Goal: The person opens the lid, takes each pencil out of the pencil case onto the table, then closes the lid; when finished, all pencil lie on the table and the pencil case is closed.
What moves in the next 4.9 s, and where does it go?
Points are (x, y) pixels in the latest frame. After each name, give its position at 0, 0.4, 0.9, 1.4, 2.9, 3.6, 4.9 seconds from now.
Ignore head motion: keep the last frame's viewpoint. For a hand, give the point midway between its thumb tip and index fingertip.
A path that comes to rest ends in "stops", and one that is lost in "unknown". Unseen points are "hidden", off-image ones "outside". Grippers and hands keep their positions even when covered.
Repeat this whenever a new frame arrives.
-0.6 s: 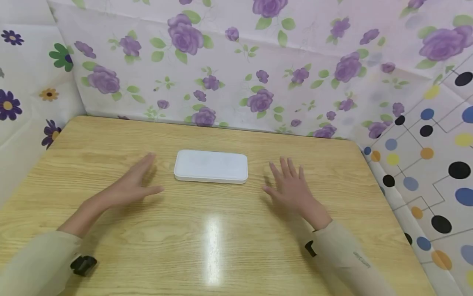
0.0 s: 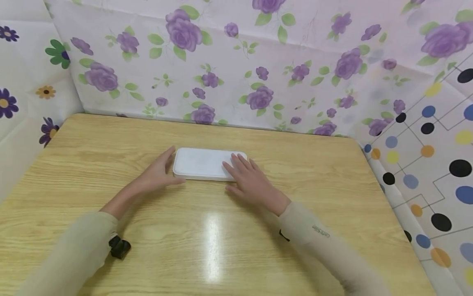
white plastic pencil case with hinged lid: (210, 164) (209, 163) (207, 164) (206, 164) (209, 164) (212, 154) (212, 150)
right hand: (223, 174) (211, 170) (208, 170) (207, 169) (233, 159) (242, 136) (244, 136)

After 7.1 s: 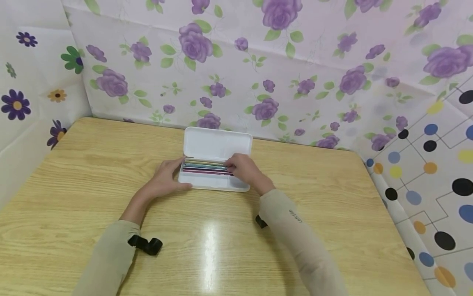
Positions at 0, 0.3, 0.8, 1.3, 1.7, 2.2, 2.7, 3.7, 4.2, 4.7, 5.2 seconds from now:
green pencil: (214, 166) (214, 165) (217, 155) (234, 143) (253, 149) (267, 163) (266, 169) stops
right hand: (224, 167) (224, 167) (228, 160) (239, 152) (252, 155) (263, 166) (262, 171) (261, 164) (241, 163) (223, 169) (220, 170)

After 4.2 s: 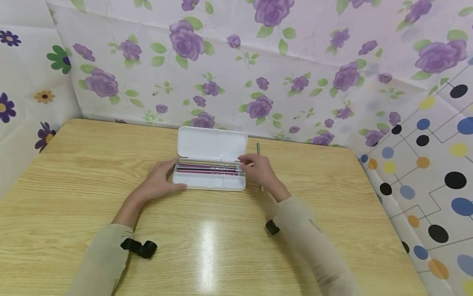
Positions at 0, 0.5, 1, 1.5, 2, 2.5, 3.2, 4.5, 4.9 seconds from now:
black pencil: hidden (207, 168) (208, 168) (208, 168) (209, 153) (231, 139) (263, 155) (267, 168) (266, 167)
right hand: (236, 162) (218, 168) (215, 170) (215, 171) (219, 160) (233, 150) (259, 160) (263, 169) (263, 168)

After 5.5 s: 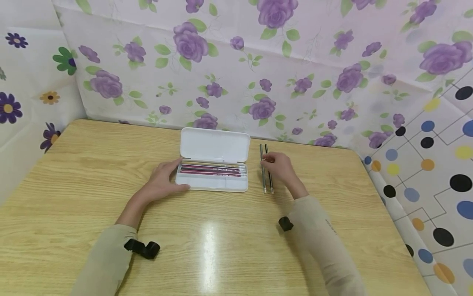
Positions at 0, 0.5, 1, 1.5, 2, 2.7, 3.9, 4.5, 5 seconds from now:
red pencil: hidden (212, 173) (212, 173) (211, 172) (211, 170) (217, 154) (276, 160) (276, 169) (275, 169)
right hand: (258, 160) (233, 166) (217, 174) (218, 174) (218, 173) (224, 161) (273, 162) (273, 169) (274, 167)

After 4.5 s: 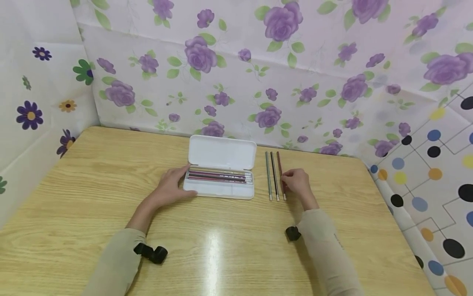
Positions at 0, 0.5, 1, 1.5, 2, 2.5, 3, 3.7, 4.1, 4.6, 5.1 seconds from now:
crimson pencil: hidden hidden hidden (217, 178) (217, 178) (217, 178) (217, 179) (220, 165) (246, 151) (276, 155) (287, 169)
right hand: (278, 176) (279, 174) (262, 172) (239, 174) (225, 177) (224, 180) (224, 180) (225, 168) (247, 159) (273, 160) (283, 169)

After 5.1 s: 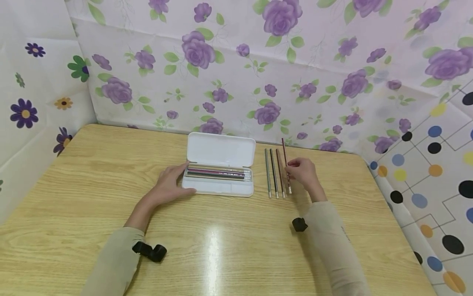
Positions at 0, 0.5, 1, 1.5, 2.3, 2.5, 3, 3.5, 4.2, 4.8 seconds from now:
pink striped pencil: hidden (217, 172) (217, 172) (217, 172) (217, 172) (217, 172) (216, 172) (217, 172) (219, 163) (236, 154)
right hand: (283, 166) (283, 172) (282, 173) (283, 166) (244, 169) (237, 170) (228, 173) (227, 175) (231, 168) (241, 165)

